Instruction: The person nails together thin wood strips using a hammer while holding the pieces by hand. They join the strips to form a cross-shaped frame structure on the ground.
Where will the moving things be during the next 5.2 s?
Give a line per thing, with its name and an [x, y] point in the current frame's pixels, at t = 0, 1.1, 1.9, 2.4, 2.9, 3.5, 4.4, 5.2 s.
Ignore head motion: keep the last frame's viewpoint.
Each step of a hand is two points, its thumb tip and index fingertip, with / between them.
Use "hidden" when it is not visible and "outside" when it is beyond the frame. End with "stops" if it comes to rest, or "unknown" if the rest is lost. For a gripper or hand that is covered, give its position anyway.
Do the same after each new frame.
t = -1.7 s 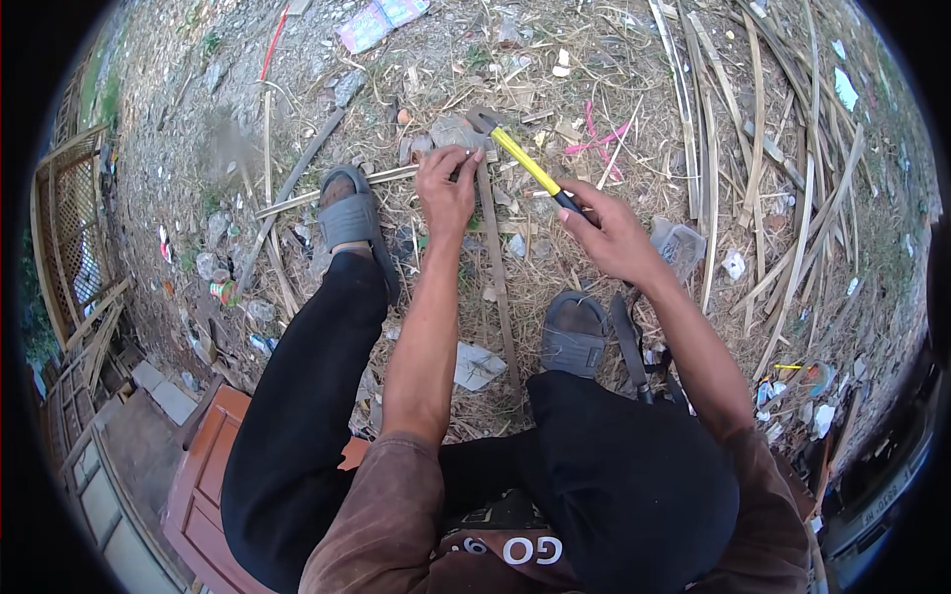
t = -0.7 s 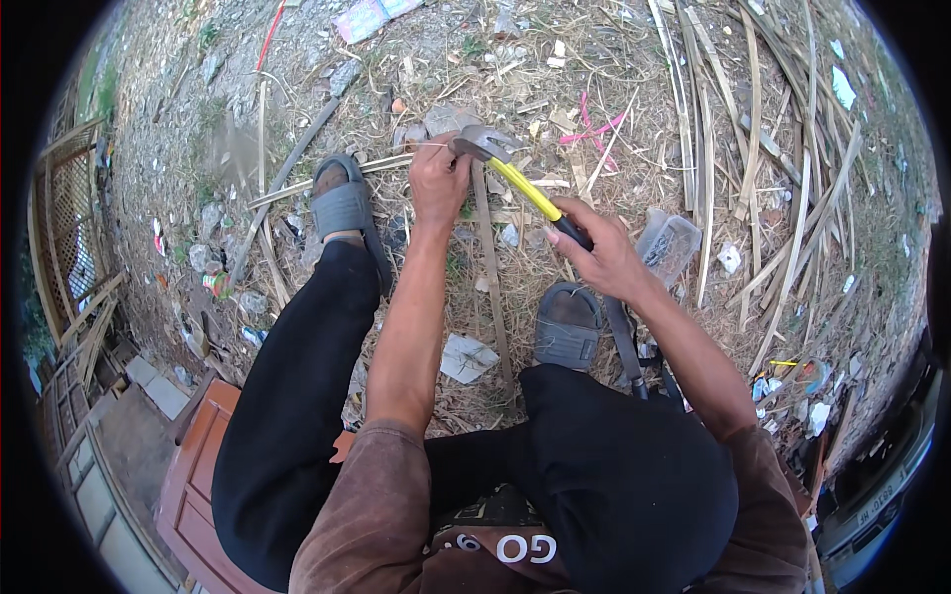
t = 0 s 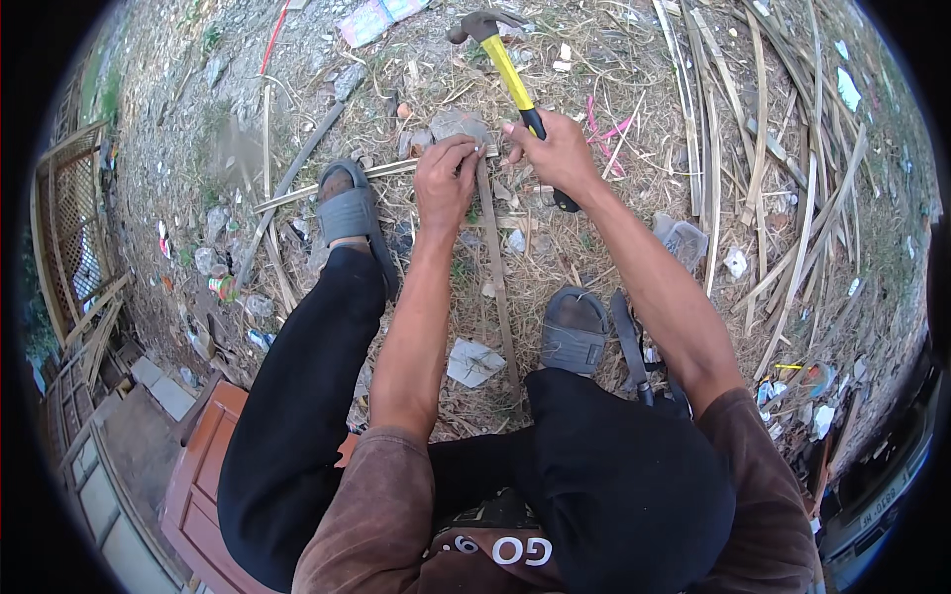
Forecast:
yellow-handled claw hammer: [510, 77] [539, 174] [533, 176] stops
right hand: [502, 127]/[510, 139] [570, 224]/[571, 195] [558, 220]/[556, 194] [553, 220]/[553, 193] [549, 228]/[549, 197] [549, 225]/[550, 192] [547, 225]/[548, 197] [548, 219]/[548, 187]

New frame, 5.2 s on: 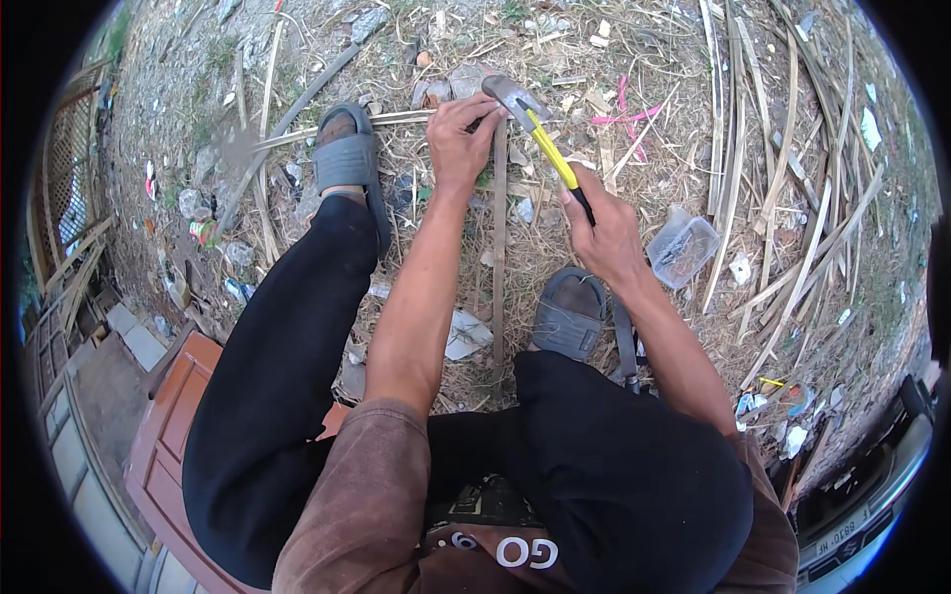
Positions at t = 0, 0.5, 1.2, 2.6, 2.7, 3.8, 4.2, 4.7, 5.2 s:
yellow-handled claw hammer: [550, 151] [545, 147] [545, 153] [586, 170] [584, 171] [553, 174] [547, 165] [563, 174] [574, 179]
left hand: [499, 115]/[494, 107] [505, 115]/[499, 109] [504, 115]/[495, 106] [512, 184]/[498, 174] [513, 185]/[499, 174] [529, 190]/[508, 150] stops
right hand: [565, 196]/[569, 163] [568, 192]/[574, 162] [568, 194]/[572, 164] [589, 225]/[596, 203] [586, 226]/[594, 202] [556, 220]/[567, 192] [562, 212]/[572, 182] [569, 217]/[579, 188] [585, 208]/[592, 181]

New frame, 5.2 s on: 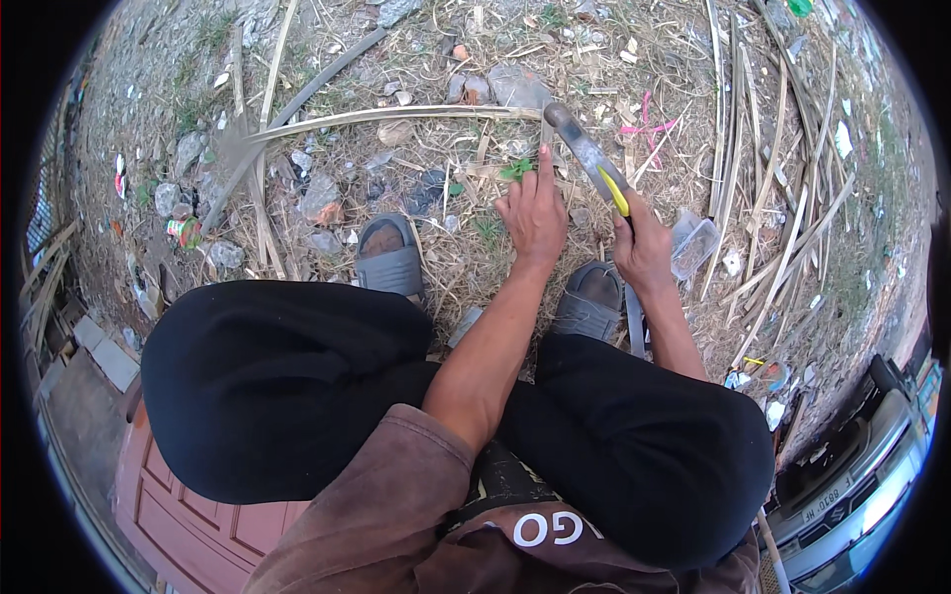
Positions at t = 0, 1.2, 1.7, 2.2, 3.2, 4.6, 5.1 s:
yellow-handled claw hammer: [606, 180] [591, 158] [606, 139] [573, 152] [553, 153] [611, 208] [613, 202]
flat brown wood strip: [544, 233] [550, 237] [546, 235] [546, 238] [550, 240] [580, 236] [580, 236]
left hand: [552, 187]/[542, 149] [555, 187]/[544, 148] [551, 187]/[544, 148] [552, 187]/[544, 147] [550, 187]/[542, 147] [507, 135]/[497, 126] [514, 111]/[505, 107]
right hand: [615, 207]/[623, 183] [613, 198]/[620, 170] [621, 193]/[627, 160] [613, 195]/[615, 167] [608, 202]/[612, 169] [600, 248]/[602, 235] [596, 244]/[598, 232]

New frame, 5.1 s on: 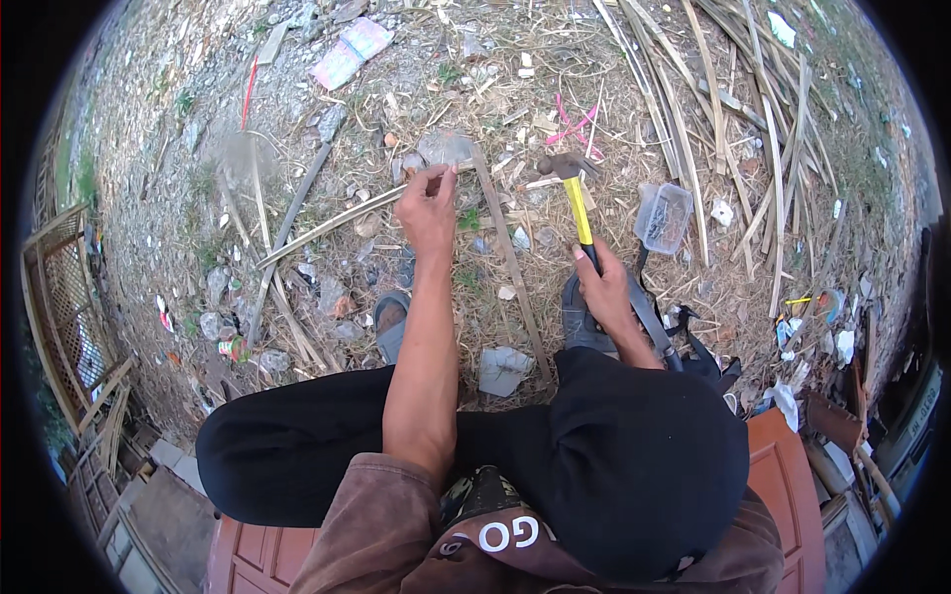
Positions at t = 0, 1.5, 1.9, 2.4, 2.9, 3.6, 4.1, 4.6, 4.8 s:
yellow-handled claw hammer: [578, 209] [572, 207] [563, 205] [567, 204] [561, 204] [535, 196] stops
left hand: [452, 170]/[445, 169] [481, 158]/[478, 149] [473, 155]/[464, 141] [467, 156]/[459, 143] [473, 159]/[465, 142] [483, 165]/[479, 155] stops
right hand: [576, 254]/[579, 242] [568, 248]/[573, 235] [562, 247]/[562, 238] [564, 247]/[563, 237] [562, 247]/[565, 232] [547, 234]/[550, 211] [546, 233]/[547, 208] stops

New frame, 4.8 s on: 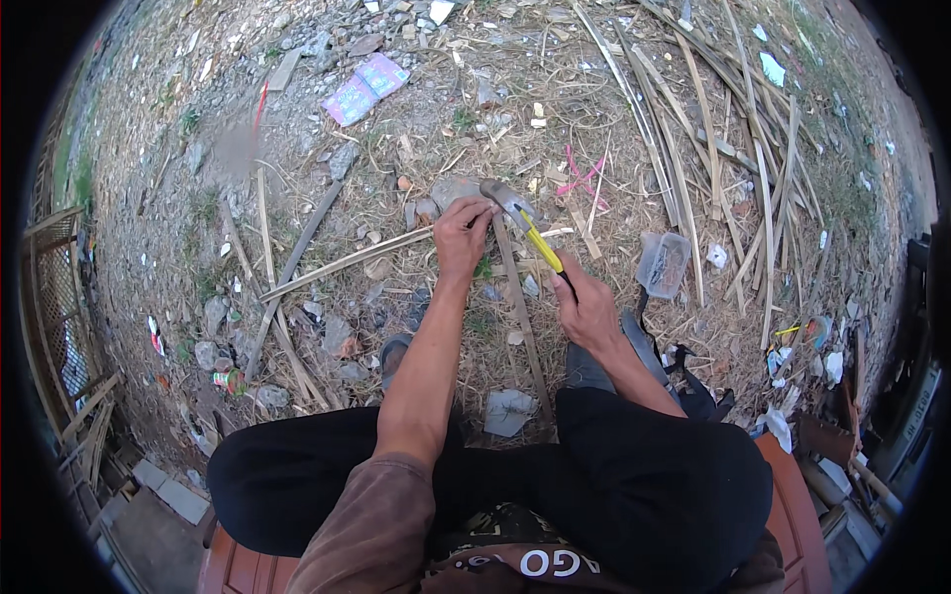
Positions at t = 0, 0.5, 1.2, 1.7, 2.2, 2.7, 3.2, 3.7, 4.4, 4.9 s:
yellow-handled claw hammer: [541, 247] [535, 245] [543, 243] [538, 243] [559, 238] [546, 242] [564, 245] [538, 252] [543, 251] [549, 247]
left hand: [491, 211]/[488, 203] [490, 214]/[487, 206] [495, 206]/[489, 200] [494, 208]/[487, 203] [496, 207]/[489, 202] [498, 207]/[490, 201] [508, 221]/[490, 186] [505, 233]/[491, 193] stops
right hand: [553, 279]/[556, 252] [553, 279]/[556, 253] [557, 279]/[560, 252] [556, 274]/[559, 250] [566, 271]/[570, 248] [558, 271]/[563, 250] [572, 283]/[575, 265] [552, 284]/[553, 266] [556, 284]/[559, 263] [561, 277]/[563, 259]

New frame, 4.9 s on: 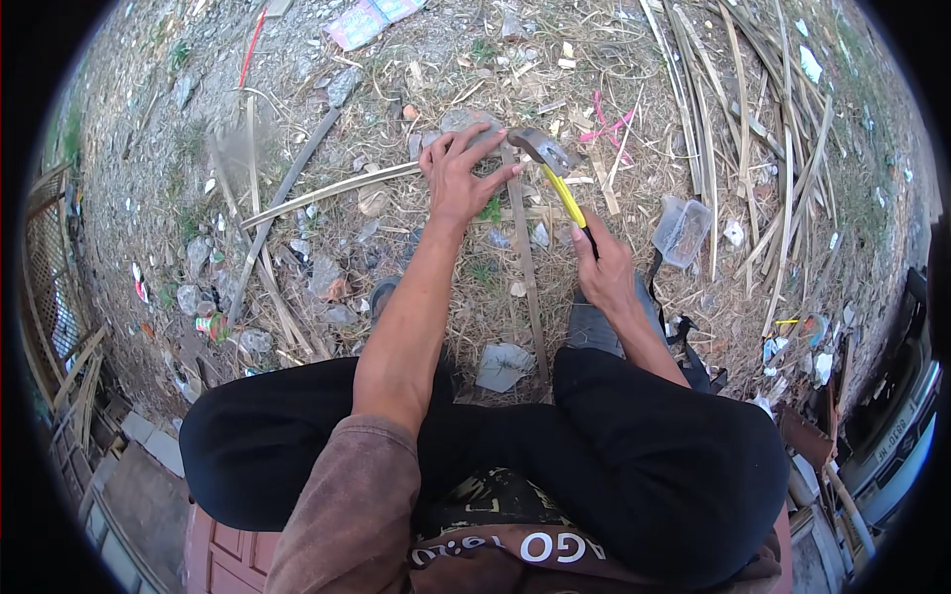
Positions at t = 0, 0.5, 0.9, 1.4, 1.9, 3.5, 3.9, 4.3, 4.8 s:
yellow-handled claw hammer: [565, 196] [565, 198] [569, 196] [577, 198] [562, 190] [561, 186] [579, 191] [584, 212] [579, 182]
right hand: [575, 230]/[578, 211] [573, 232]/[577, 212] [580, 229]/[585, 208] [581, 230]/[588, 208] [581, 219]/[585, 202] [585, 220]/[594, 214] stops

